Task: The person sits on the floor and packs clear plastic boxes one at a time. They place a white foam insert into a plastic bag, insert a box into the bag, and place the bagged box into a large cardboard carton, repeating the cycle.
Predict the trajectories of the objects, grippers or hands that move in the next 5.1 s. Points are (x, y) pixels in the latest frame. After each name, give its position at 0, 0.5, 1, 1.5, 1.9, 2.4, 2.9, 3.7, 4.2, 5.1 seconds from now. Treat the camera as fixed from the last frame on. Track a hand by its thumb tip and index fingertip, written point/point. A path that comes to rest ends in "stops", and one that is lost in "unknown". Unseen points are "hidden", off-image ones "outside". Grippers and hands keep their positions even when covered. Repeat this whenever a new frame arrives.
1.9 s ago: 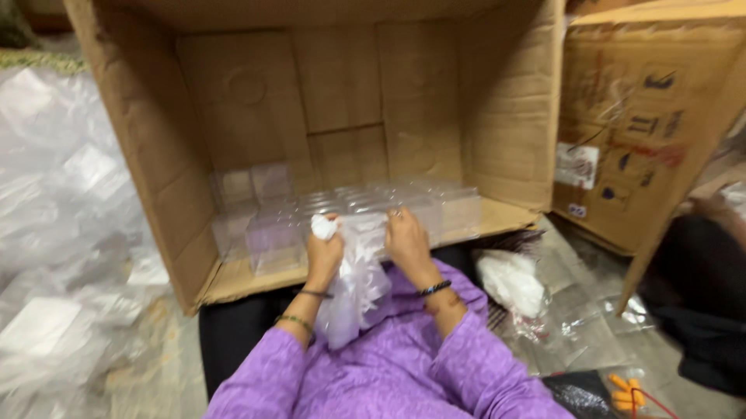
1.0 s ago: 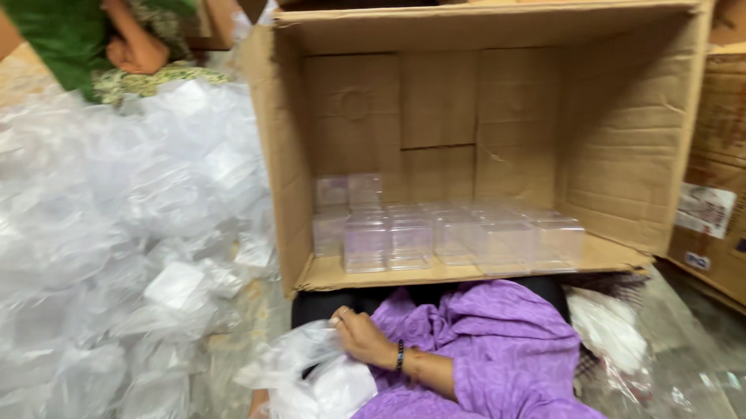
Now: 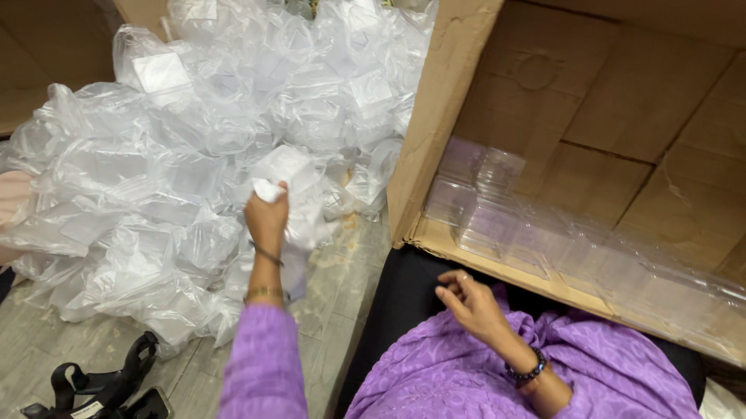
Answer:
bunch of clear plastic bags: (291, 239) (405, 319) (461, 333) (492, 347) (540, 329) (511, 354) (345, 328) (354, 308) (474, 338) (480, 346)
clear plastic box: hidden (657, 304) (657, 304) (657, 304) (627, 292) (569, 341) (363, 232) (328, 251) (309, 261) (309, 261)
clear plastic box: hidden hidden hidden hidden hidden hidden hidden (587, 277) (603, 286) (603, 286)
clear plastic bag: hidden (438, 326) (499, 342) (569, 350) (592, 323) (558, 353) (366, 239) (326, 258) (306, 267) (306, 267)
clear plastic bag: hidden hidden hidden hidden hidden hidden hidden hidden (501, 344) (516, 349)
left hand: (292, 180)/(278, 183) (442, 281)/(436, 260) (505, 299)/(490, 296) (557, 307)/(552, 312) (600, 266)/(598, 261) (550, 311)/(552, 314) (332, 253)/(348, 273) (355, 260)/(369, 264) (512, 303)/(508, 283) (523, 304)/(505, 309)
right hand: (439, 289)/(441, 278) (471, 284)/(464, 274) (531, 308)/(529, 306) (625, 349)/(623, 342) (669, 301)/(663, 305) (621, 339)/(615, 340) (643, 314)/(699, 316) (544, 285)/(623, 264) (547, 304)/(539, 297) (565, 315)/(558, 318)

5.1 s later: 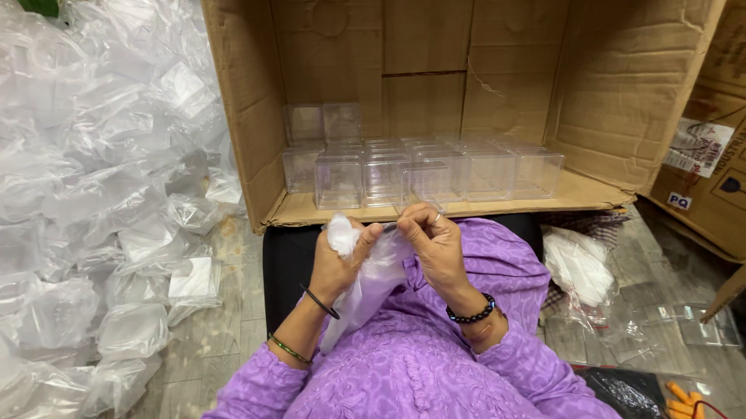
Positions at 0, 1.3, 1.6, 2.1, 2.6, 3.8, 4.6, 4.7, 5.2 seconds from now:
bunch of clear plastic bags: (356, 282) (355, 278) (313, 347) (128, 262) (94, 313) (283, 275) (282, 272) (277, 268) (276, 261)
clear plastic box: (427, 186) (390, 235) (350, 264) (58, 202) (70, 212) stops
clear plastic box: (342, 121) (342, 121) (342, 121) (341, 119) (347, 98) hidden hidden hidden hidden
clear plastic box: (304, 123) (304, 123) (304, 123) (304, 123) (304, 123) (334, 88) hidden hidden hidden
clear plastic bag: (379, 270) (384, 267) (356, 289) (66, 206) (70, 221) stops
left hand: (377, 229)/(369, 240) (366, 226)/(374, 216) (321, 289)/(345, 280) (52, 201)/(72, 220) (71, 260)/(72, 263) (353, 216)/(322, 204) (353, 212)/(324, 199) (353, 212)/(331, 197) (358, 215)/(330, 203)
right hand: (406, 223)/(404, 228) (426, 220)/(420, 217) (334, 239)/(330, 236) (338, 117)/(342, 99) (345, 110)/(357, 73) (345, 103)/(357, 74) (311, 156)/(321, 137) (308, 171)/(312, 146) (316, 188)/(301, 152)

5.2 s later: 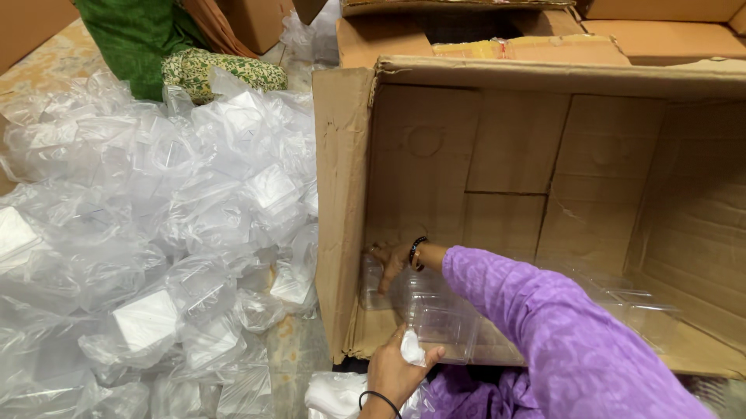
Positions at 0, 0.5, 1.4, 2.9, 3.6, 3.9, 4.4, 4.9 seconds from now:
bunch of clear plastic bags: (344, 393) (339, 384) (345, 414) (346, 409) (335, 412) (351, 408) outside outside
clear plastic box: (378, 280) (385, 273) (644, 334) hidden hidden hidden hidden hidden
clear plastic box: hidden hidden hidden (381, 260) (600, 262) (690, 366) (673, 356) (673, 356)
left hand: (442, 352)/(404, 324) (442, 353)/(407, 322) (425, 351)/(396, 345) (445, 355)/(411, 330) (425, 359)/(391, 360) (411, 351)/(379, 348) (400, 357)/(396, 327) (418, 408)/(401, 351)
right hand: (381, 295)/(366, 250) (388, 288)/(370, 249) (686, 360)/(669, 299) (383, 271)/(387, 247) (599, 291)/(646, 242) (687, 379)/(710, 345) (614, 370)/(618, 355) outside

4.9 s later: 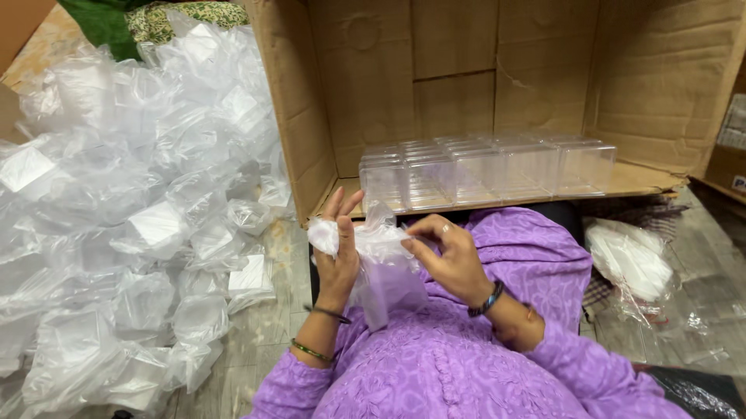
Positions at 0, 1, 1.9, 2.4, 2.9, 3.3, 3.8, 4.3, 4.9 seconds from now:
bunch of clear plastic bags: (367, 270) (359, 275) (370, 282) (370, 282) (362, 303) (314, 308) (363, 255) (339, 306) (314, 362)
clear plastic box: (382, 184) (382, 184) (382, 184) (382, 184) (382, 184) (382, 184) (383, 183) (330, 249) (345, 286)
clear plastic bag: (388, 265) (381, 255) (397, 265) (396, 270) (390, 293) (365, 284) (382, 216) (332, 267) (344, 299)
left hand: (347, 217)/(340, 190) (377, 226)/(361, 239) (393, 226)/(386, 249) (388, 225)/(378, 250) (387, 248)/(386, 257) (328, 262)/(336, 257) (363, 166)/(366, 166) (297, 233)/(308, 227) (312, 305)/(339, 308)
right hand: (409, 244)/(412, 235) (399, 221)/(392, 219) (409, 217)/(404, 221) (415, 222)/(412, 227) (409, 234)/(406, 244) (415, 253)/(406, 244) (405, 178)/(409, 174) (357, 227)/(361, 230) (329, 278)/(335, 282)

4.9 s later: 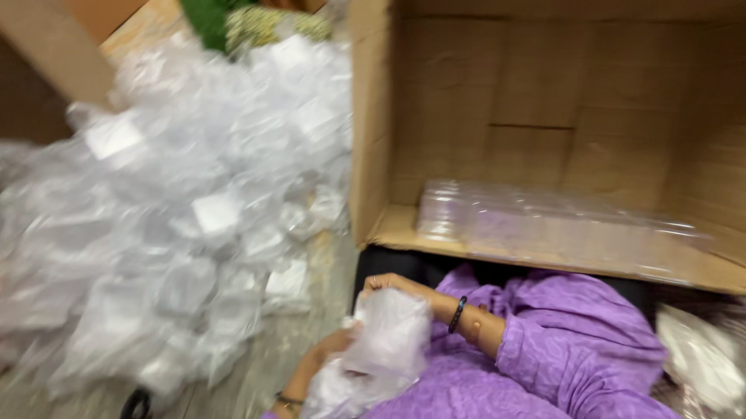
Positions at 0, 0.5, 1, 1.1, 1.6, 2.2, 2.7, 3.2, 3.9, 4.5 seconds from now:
bunch of clear plastic bags: (340, 390) (258, 312) (250, 295) (278, 292) (386, 332) (397, 361) (247, 319) (280, 349) (410, 301) (382, 334)
packet of white sheets: (699, 358) (699, 358) (699, 358) (699, 358) (685, 333) (469, 306) (263, 276) (178, 291) (282, 337) (282, 337)
clear plastic box: (390, 320) (264, 264) hidden hidden hidden (284, 272) stops
clear plastic bag: (388, 334) (263, 270) hidden hidden hidden (284, 279) stops
clear plastic bag: hidden hidden hidden hidden hidden hidden hidden hidden (435, 297) (445, 323)
left hand: (349, 330)/(373, 338) (276, 287)/(252, 282) (279, 272)/(268, 259) (310, 266)/(302, 256) (423, 309)/(415, 310) (425, 295)/(447, 316) (222, 272)/(251, 279) (261, 285)/(262, 273) (429, 263)/(423, 265) (425, 284)/(430, 282)
right hand: (371, 306)/(375, 311) (393, 287)/(396, 280) (505, 318)/(504, 312) (609, 311)/(613, 307) (693, 348)/(691, 344) (519, 347)/(505, 330) (377, 307)/(365, 291) (454, 283)/(453, 265) (459, 266)/(456, 259) (504, 291)/(500, 285)

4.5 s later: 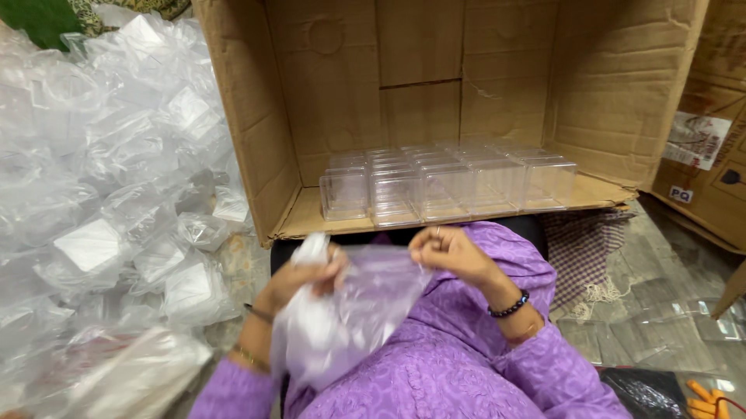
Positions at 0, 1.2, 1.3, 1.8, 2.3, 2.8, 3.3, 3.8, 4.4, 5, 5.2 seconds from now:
bunch of clear plastic bags: (305, 326) (297, 355) (289, 345) (145, 257) (281, 252) (337, 281) (339, 292) (347, 288) (348, 296) (356, 302) (368, 300)
clear plastic box: (395, 200) (324, 291) (279, 260) (103, 212) hidden hidden hidden hidden hidden hidden hidden
clear plastic bag: (367, 297) (332, 306) (286, 265) (118, 217) hidden hidden hidden hidden hidden hidden hidden
clear plastic bag: hidden hidden hidden hidden (306, 242) (363, 280) (367, 299) (372, 287) (369, 295) (380, 297) (389, 301)
left hand: (340, 265)/(346, 261) (292, 304)/(307, 297) (247, 274)/(262, 262) (119, 188)/(113, 211) (254, 221)/(254, 181) (351, 247)/(341, 205) (353, 239)/(348, 237) (361, 235)/(359, 234) (368, 240)/(371, 229) (380, 249)/(380, 254) (390, 245)/(386, 259)
right hand: (415, 251)/(413, 246) (291, 273)/(294, 270) (293, 270)/(294, 262) (362, 257)/(362, 252) (318, 224)/(317, 206) (367, 223)/(363, 215) (376, 226)/(372, 222) (381, 229)/(377, 229) (394, 242)/(386, 225) (400, 241)/(398, 244) (408, 238)/(407, 245)

